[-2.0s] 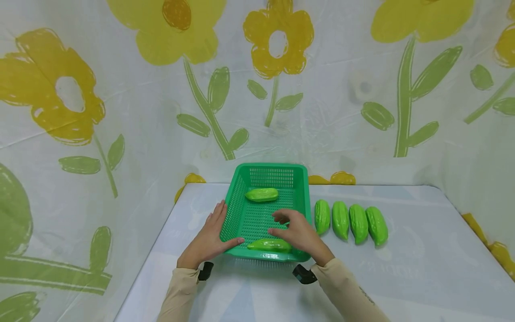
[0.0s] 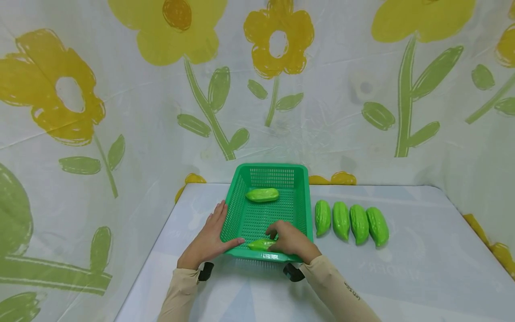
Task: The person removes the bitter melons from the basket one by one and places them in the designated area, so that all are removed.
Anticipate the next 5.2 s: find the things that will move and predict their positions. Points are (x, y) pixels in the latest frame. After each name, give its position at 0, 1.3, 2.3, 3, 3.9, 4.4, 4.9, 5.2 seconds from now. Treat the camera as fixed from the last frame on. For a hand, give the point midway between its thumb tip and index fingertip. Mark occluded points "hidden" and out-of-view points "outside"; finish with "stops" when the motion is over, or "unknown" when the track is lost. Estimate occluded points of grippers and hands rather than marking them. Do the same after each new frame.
green bitter melon: (266, 244) (265, 230) (274, 226) (293, 221) (318, 217) (334, 215) (351, 208) (361, 207)
right hand: (264, 246) (263, 227) (275, 221) (295, 215) (322, 211) (337, 208) (356, 203) (368, 202)

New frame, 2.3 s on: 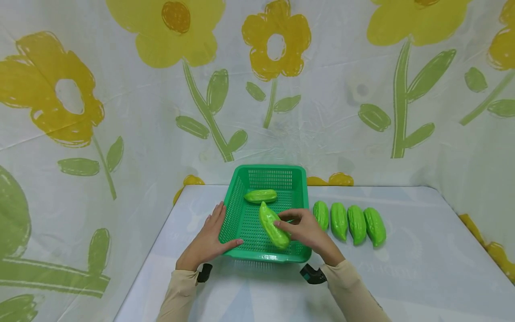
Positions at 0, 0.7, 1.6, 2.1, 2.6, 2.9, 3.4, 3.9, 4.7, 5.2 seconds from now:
green bitter melon: (273, 226) (292, 221) (315, 217) (331, 215) (348, 209) (358, 208) (373, 206) (386, 207) (393, 214) (394, 219)
right hand: (274, 221) (294, 216) (320, 211) (335, 209) (354, 203) (365, 202) (380, 202) (392, 205) (403, 213) (406, 217)

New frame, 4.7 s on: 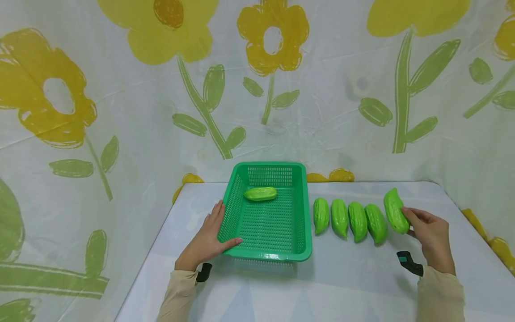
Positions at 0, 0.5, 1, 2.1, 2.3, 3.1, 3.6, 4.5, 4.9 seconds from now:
green bitter melon: (395, 211) (396, 216) (397, 221) (394, 223) (394, 223) (396, 225) stops
right hand: (406, 210) (408, 214) (408, 217) (405, 220) (406, 220) (407, 221) (411, 218) (411, 205) (401, 193)

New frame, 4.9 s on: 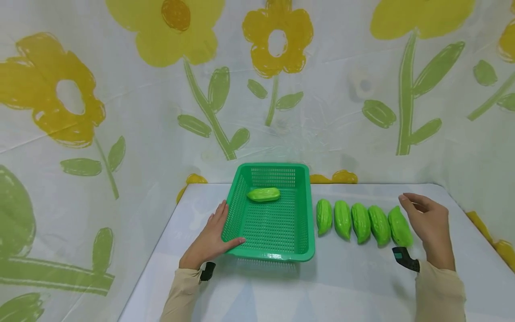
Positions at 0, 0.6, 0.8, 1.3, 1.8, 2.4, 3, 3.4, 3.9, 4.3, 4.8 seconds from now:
right hand: (405, 195) (370, 178) (356, 173) (314, 169) (285, 172) (268, 180) (266, 185) (262, 189) (262, 194) stops

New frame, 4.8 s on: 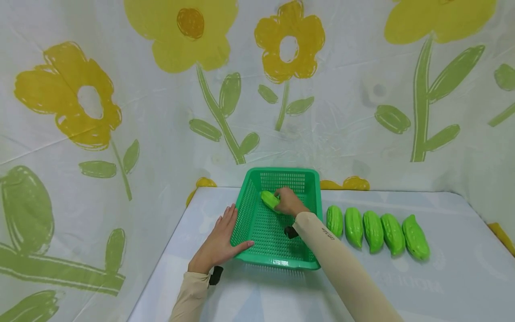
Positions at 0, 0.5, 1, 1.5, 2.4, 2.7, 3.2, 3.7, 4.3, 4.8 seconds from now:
green bitter melon: (272, 202) (274, 203) (270, 204) (268, 203) (271, 198) (274, 197) (278, 196) (288, 197) (303, 199) (317, 203)
right hand: (272, 202) (273, 202) (271, 202) (271, 201) (276, 196) (279, 196) (285, 196) (295, 198) (312, 200) (327, 204)

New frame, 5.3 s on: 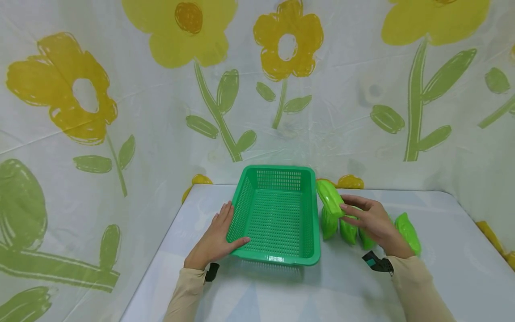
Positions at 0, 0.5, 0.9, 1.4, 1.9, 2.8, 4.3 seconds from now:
green bitter melon: (332, 199) (353, 197) (372, 199) (393, 202) (407, 211) (429, 225) (429, 236)
right hand: (340, 202) (362, 202) (383, 205) (406, 209) unknown

